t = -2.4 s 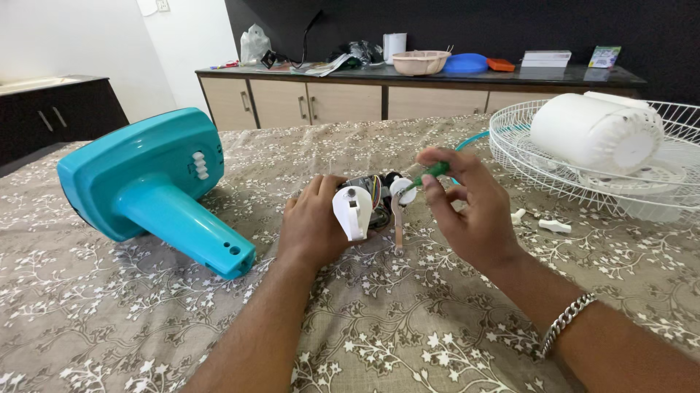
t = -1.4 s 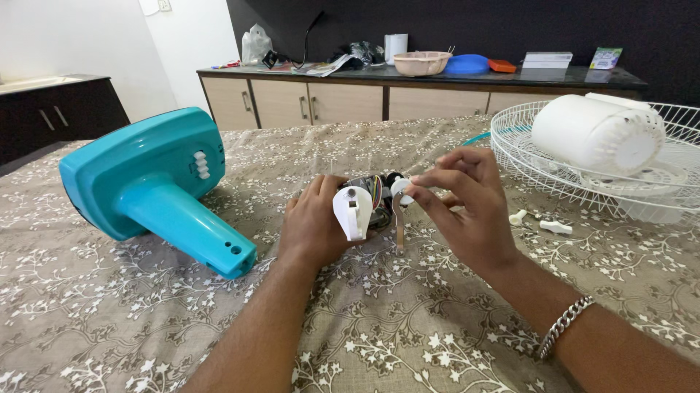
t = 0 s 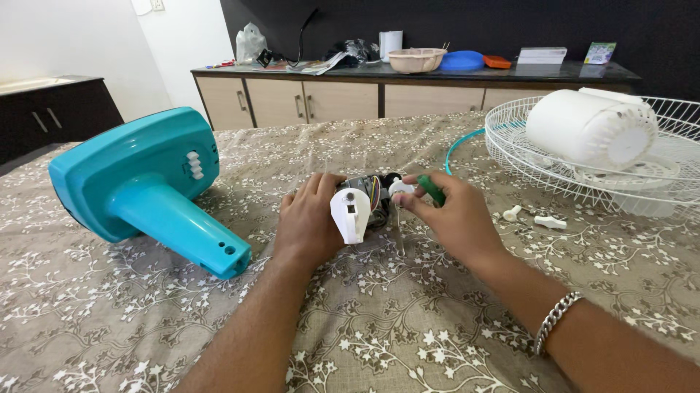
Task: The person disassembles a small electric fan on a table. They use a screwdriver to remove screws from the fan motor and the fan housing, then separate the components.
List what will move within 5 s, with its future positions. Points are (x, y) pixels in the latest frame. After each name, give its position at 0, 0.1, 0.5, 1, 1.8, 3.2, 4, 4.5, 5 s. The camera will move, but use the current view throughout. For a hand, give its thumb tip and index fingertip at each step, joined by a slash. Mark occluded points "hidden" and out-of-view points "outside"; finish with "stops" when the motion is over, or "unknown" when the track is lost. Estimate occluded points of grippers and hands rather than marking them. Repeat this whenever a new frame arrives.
fan motor with white bracket: (367, 202) (367, 202) (366, 202) (365, 202) (362, 201) (363, 199) (364, 200) (370, 194) (386, 206)
green-handled screwdriver: (431, 190) (426, 195) (414, 202) (467, 164) (524, 173) (503, 197) (506, 187) (491, 179) (441, 191)
flat brass link strip: (399, 230) (400, 233) (404, 240) (438, 199) (510, 203) (508, 228) (509, 225) hidden hidden
left hand: (355, 225)/(341, 180) (353, 227)/(339, 182) (352, 223)/(339, 180) (353, 223)/(338, 182) (355, 227)/(336, 181) (365, 233)/(337, 181) (360, 230)/(338, 181) (346, 215)/(344, 166) (359, 223)/(366, 178)
right hand: (398, 199)/(407, 183) (395, 202)/(404, 187) (391, 207)/(398, 202) (452, 174)/(439, 174) (510, 180)/(510, 191) (493, 211)/(494, 196) (501, 193)/(512, 195) (467, 183)/(476, 182) (420, 186)/(408, 200)

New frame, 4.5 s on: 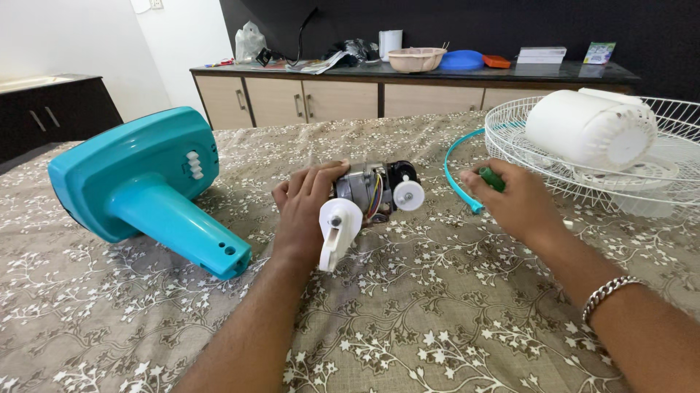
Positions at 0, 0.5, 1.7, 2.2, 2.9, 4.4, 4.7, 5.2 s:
fan motor with white bracket: (370, 194) (386, 206) (407, 190) (387, 193) (371, 201) stops
green-handled screwdriver: (491, 179) (441, 191) (468, 199) (427, 199) (396, 194) (403, 223) (399, 218) (397, 220)
left hand: (346, 215)/(343, 166) (359, 223)/(366, 178) (362, 192)/(354, 207) (362, 185)/(338, 177) (371, 247)/(362, 178) (376, 227)/(360, 175) (367, 225)/(354, 178) (352, 203)/(340, 199)
right hand: (467, 183)/(475, 182) (420, 186)/(408, 200) (423, 192)/(432, 195) (395, 200)/(392, 204) (394, 203)/(384, 217) (405, 214)/(396, 227) (399, 208)/(390, 224) (396, 209)/(385, 225)

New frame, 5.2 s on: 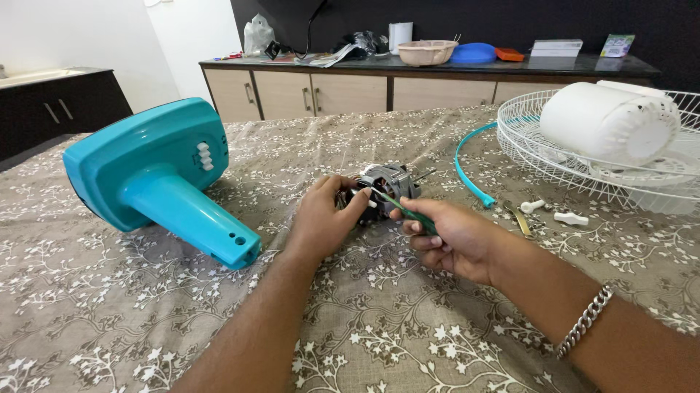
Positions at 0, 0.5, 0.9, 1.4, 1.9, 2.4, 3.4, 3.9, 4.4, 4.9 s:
green-handled screwdriver: (409, 213) (405, 213) (403, 208) (407, 206) (397, 199) (407, 200) (408, 206) (392, 198) stops
left hand: (364, 195)/(351, 190) (362, 189)/(354, 181) (363, 190)/(353, 182) (369, 195)/(359, 185) (372, 200)/(356, 187) (377, 204)/(357, 187) (382, 207)/(362, 188) stops
right hand: (409, 201)/(397, 218) (406, 204)/(389, 219) (408, 201)/(391, 217) (411, 201)/(390, 215) (400, 204)/(403, 204) (397, 204)/(407, 211) (396, 209)/(402, 208) (400, 209)/(401, 214) (399, 199)/(396, 210) (399, 202)/(401, 219)

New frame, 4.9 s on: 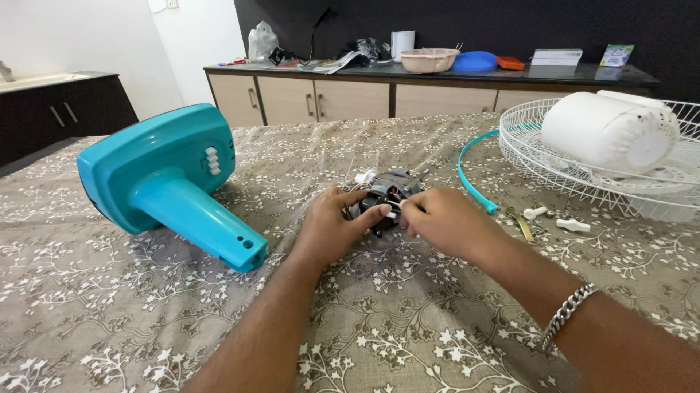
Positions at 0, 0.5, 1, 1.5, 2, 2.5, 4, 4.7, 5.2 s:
green-handled screwdriver: (396, 204) (395, 203) (391, 201) (403, 201) (424, 235) (411, 251) (389, 236) (397, 238) (400, 234)
left hand: (386, 213)/(364, 194) (386, 214)/(364, 193) (385, 212)/(362, 194) (382, 212)/(362, 192) (380, 221)/(360, 195) (370, 222)/(356, 195) (377, 223)/(359, 197) stops
right hand: (403, 207)/(404, 224) (405, 204)/(411, 223) (402, 208)/(411, 232) (398, 209)/(405, 200) (402, 214)/(400, 236) (403, 239)/(393, 253) (401, 236)/(394, 250) (404, 238)/(395, 260) (396, 240)/(401, 235)

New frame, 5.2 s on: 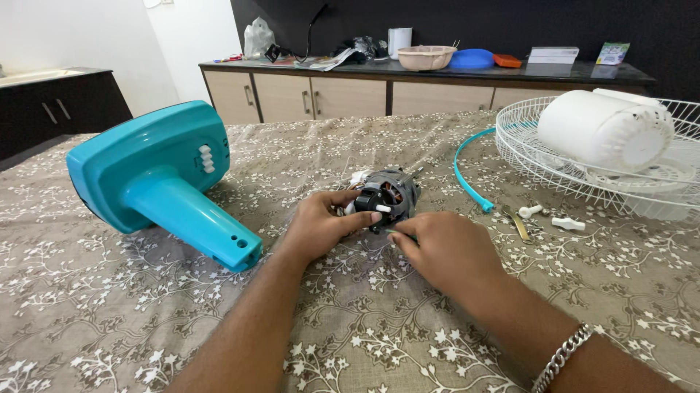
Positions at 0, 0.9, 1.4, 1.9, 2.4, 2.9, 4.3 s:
green-handled screwdriver: (397, 233) hidden hidden (421, 250) (423, 250) (426, 249) (386, 234)
right hand: (393, 239)/(398, 234) (403, 243)/(409, 245) (397, 234)/(400, 239) (396, 236)/(393, 256) (399, 238)/(401, 234) (402, 230)/(395, 248) (389, 237)/(386, 249)

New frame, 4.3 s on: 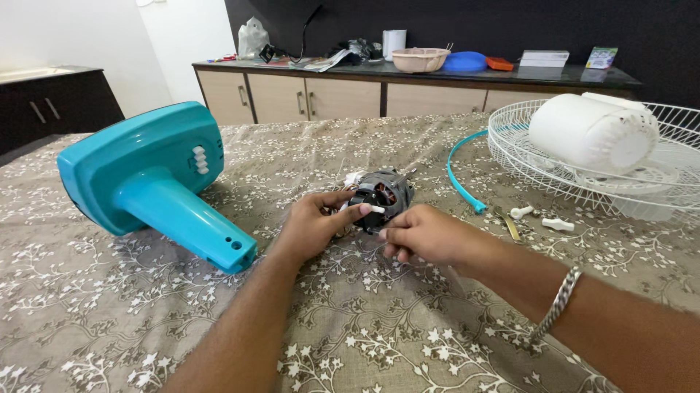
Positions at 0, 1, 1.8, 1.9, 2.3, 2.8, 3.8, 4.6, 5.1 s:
green-handled screwdriver: (377, 233) hidden hidden hidden hidden hidden hidden (406, 241) (401, 245)
right hand: (381, 235)/(378, 248) (384, 237)/(391, 234) (382, 236)/(386, 235) (381, 237)/(386, 233) (380, 230)/(384, 248) (355, 252)/(360, 250) (407, 200)/(411, 190) (402, 230)/(390, 249) (398, 235)/(386, 251)

